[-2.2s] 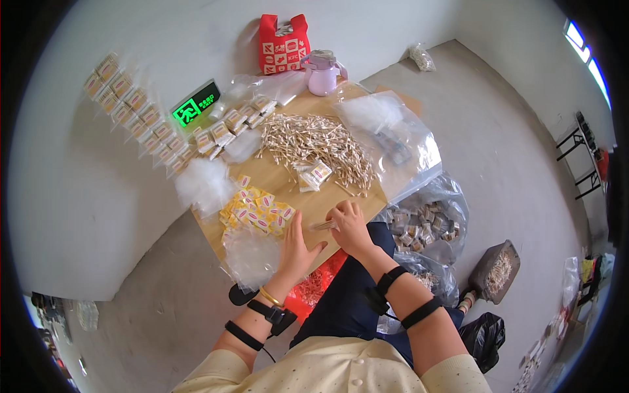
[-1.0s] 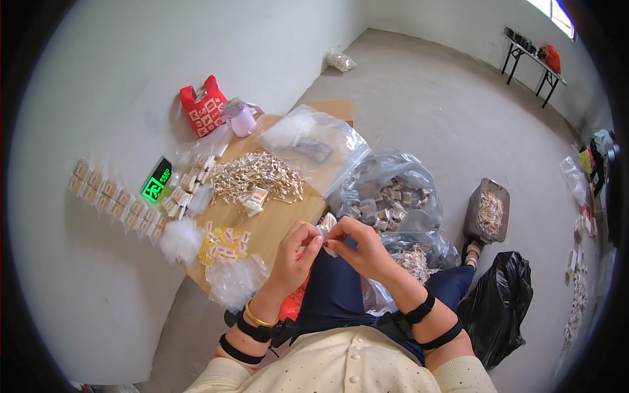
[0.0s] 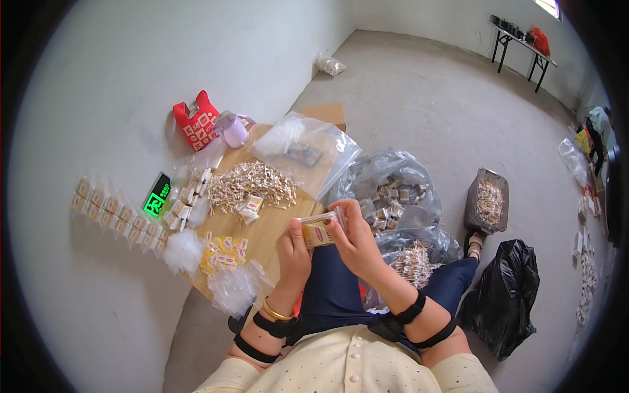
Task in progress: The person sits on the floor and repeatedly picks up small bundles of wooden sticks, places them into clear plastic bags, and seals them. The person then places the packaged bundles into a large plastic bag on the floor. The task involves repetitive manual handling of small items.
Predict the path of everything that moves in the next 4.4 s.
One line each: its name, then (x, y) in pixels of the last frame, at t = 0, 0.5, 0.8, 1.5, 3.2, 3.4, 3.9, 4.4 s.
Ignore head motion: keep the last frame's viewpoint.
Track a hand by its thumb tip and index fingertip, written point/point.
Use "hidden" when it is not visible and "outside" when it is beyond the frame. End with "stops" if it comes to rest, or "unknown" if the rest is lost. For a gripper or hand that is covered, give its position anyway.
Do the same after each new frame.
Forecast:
clear cotton swab packet with yellow label: (317, 230) (329, 224) (331, 225) (328, 228) (253, 277) hidden hidden hidden
clear cotton swab packet with yellow label: (253, 204) (253, 204) (253, 204) (253, 204) (253, 204) (253, 204) (257, 207) (276, 221)
bundle of wooden cotton swabs: hidden hidden hidden hidden (267, 208) (384, 203) (430, 253) hidden
left hand: (293, 219)/(313, 233) (311, 210)/(307, 226) (307, 213)/(304, 230) (298, 209)/(302, 222) (254, 285)/(230, 274) (253, 250)/(232, 237) (244, 212)/(241, 218) (269, 219)/(267, 222)
right hand: (335, 215)/(336, 211) (351, 200)/(344, 207) (359, 198)/(341, 209) (355, 202)/(349, 213) (269, 190)/(268, 198) (388, 194)/(385, 202) (438, 241)/(435, 248) (397, 238)/(395, 241)

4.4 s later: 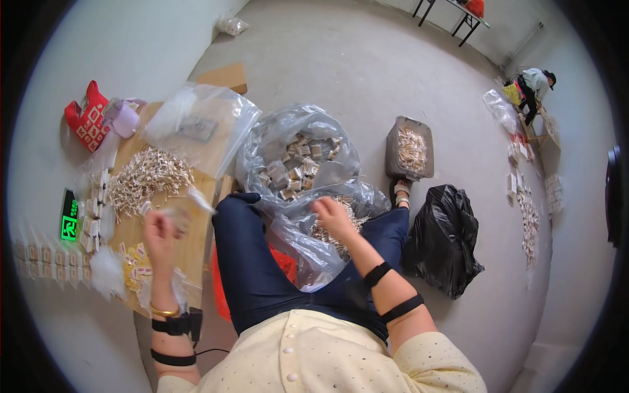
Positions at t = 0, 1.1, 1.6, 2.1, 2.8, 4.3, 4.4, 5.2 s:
clear cotton swab packet with yellow label: (175, 220) (283, 212) (248, 192) (235, 197) (243, 195) (233, 202) (233, 202) (242, 198)
left hand: (169, 219)/(168, 222) (284, 222)/(282, 211) (242, 203)/(237, 196) (226, 209)/(218, 199) (233, 207)/(227, 201) (224, 216)/(215, 202) (224, 216)/(215, 203) (233, 211)/(227, 204)
right hand: (316, 206)/(314, 208) (317, 215)/(313, 213) (374, 212)/(372, 214) (358, 227)/(359, 235) (348, 238)/(349, 240) (366, 224)/(365, 226) stops

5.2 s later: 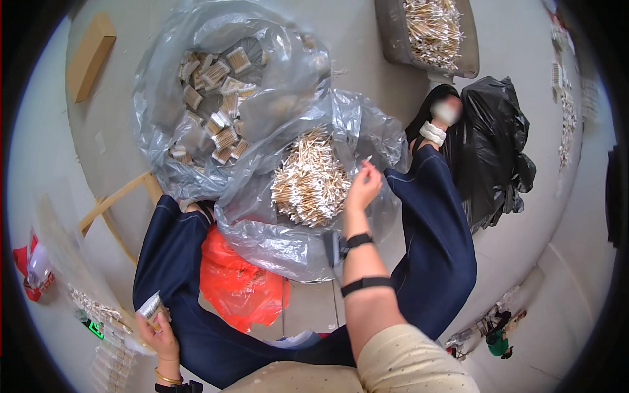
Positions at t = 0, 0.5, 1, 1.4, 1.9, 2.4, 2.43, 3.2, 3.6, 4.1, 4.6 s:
clear cotton swab packet with yellow label: (153, 311) (155, 309) (158, 304) (162, 304) (191, 343) (169, 321) (169, 321) (174, 319) (179, 324) (281, 380) (250, 386)
large clear plastic bag of loose swabs: (310, 192) (311, 188) (325, 256) (319, 351) (317, 203) (317, 202) (316, 202) (321, 202) (305, 228) stops
left hand: (159, 313)/(150, 303) (160, 311)/(154, 305) (165, 309)/(158, 304) (168, 309)/(162, 305) (200, 351)/(189, 342) (174, 325)/(169, 321) (174, 325)/(169, 320) (181, 324)/(174, 322) (189, 334)/(176, 318) (286, 377)/(289, 370) outside/(247, 380)
right hand: (364, 169)/(363, 164) (369, 144)/(372, 143) (480, 191)/(480, 184) (528, 288)/(558, 274) (301, 273)/(303, 253) (386, 201)/(392, 181) (384, 206)/(390, 188) (364, 191)/(377, 181) (299, 236)/(304, 229) (297, 388)/(300, 377) (264, 387)/(269, 385)

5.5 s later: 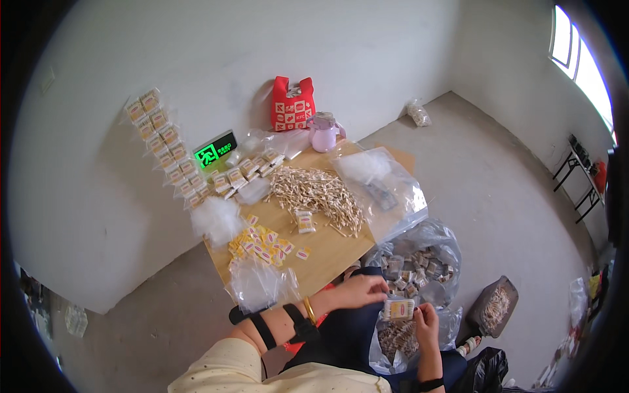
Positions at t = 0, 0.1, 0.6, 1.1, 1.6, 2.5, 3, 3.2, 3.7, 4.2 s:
clear cotton swab packet with yellow label: (399, 309) (401, 307) (370, 292) (385, 285) (386, 285) (390, 290) (393, 286) (397, 287) (395, 281) (392, 283)
stack of long clear plastic bags: (288, 144) (288, 144) (288, 144) (292, 141) (292, 144) (294, 132) (291, 97) (302, 95) (426, 77) (426, 77)
left hand: (385, 298)/(385, 290) (368, 263)/(367, 258) (288, 158)/(286, 158) (288, 157)/(277, 151) (281, 149)/(275, 151) (274, 123)/(265, 120) (266, 83)/(254, 79) (274, 79)/(262, 74) (330, 158)/(327, 148) (391, 289)/(389, 266)
right hand: (417, 309)/(416, 312) (418, 307)/(417, 310) (387, 289)/(388, 292) (401, 282)/(402, 284) (402, 283)/(402, 286) (406, 288)/(407, 290) (410, 286)/(411, 288) (413, 287)/(414, 290) (413, 280)/(412, 283) (411, 280)/(411, 283)

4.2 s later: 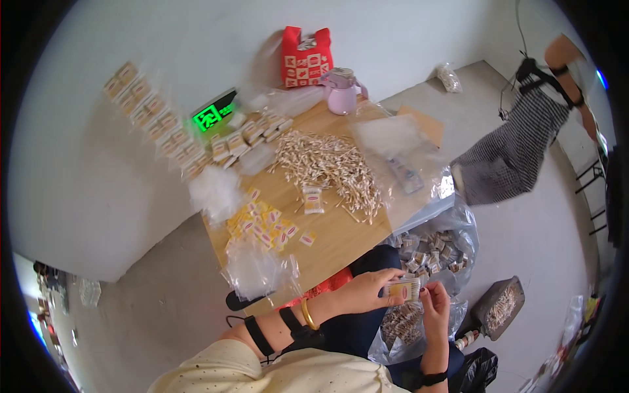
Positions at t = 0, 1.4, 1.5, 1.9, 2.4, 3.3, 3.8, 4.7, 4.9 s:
clear cotton swab packet with yellow label: (403, 290) (408, 313) (416, 316) (437, 328) (445, 339) (447, 353) (410, 317) (421, 315) (426, 322)
left hand: (401, 299)/(403, 270) (396, 317)/(395, 304) (414, 335)/(408, 325) (427, 335)/(422, 334) (437, 347)/(430, 345) (450, 332)/(447, 335) (398, 299)/(399, 306) (421, 295)/(406, 308) (433, 302)/(414, 312)
right hand: (425, 289)/(424, 292) (415, 324)/(416, 323) (415, 327)/(418, 326) (421, 340)/(427, 340) (428, 352)/(434, 352) (463, 360)/(458, 360) (438, 321)/(432, 316) (451, 309)/(434, 307) (454, 316)/(436, 316)

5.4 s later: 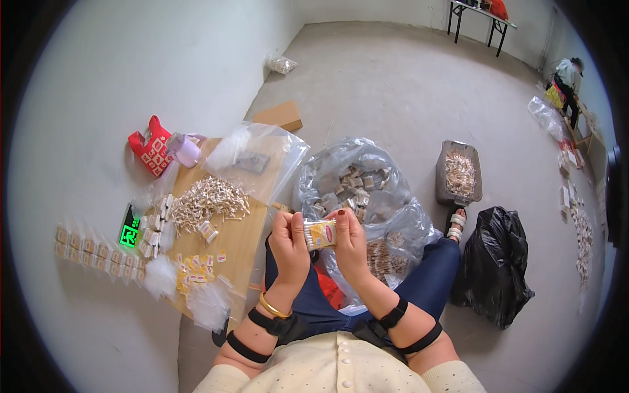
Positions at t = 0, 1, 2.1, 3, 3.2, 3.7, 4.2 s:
clear cotton swab packet with yellow label: (319, 234) (335, 227) (314, 244) (219, 290) (223, 299) (224, 294) hidden
small yellow label card: hidden hidden (318, 239) (225, 271) (227, 256) (217, 258) (217, 258)
left hand: (297, 213)/(296, 230) (331, 221)/(321, 228) (310, 242)/(298, 245) (213, 296)/(213, 298) (209, 307)/(207, 309) (234, 306)/(211, 294) (219, 235)/(207, 241)
right hand: (344, 212)/(331, 221) (358, 203)/(354, 212) (346, 241)/(343, 241) (243, 265)/(247, 264) (241, 257)/(244, 250) (260, 250)/(260, 246) (307, 230)/(305, 231)

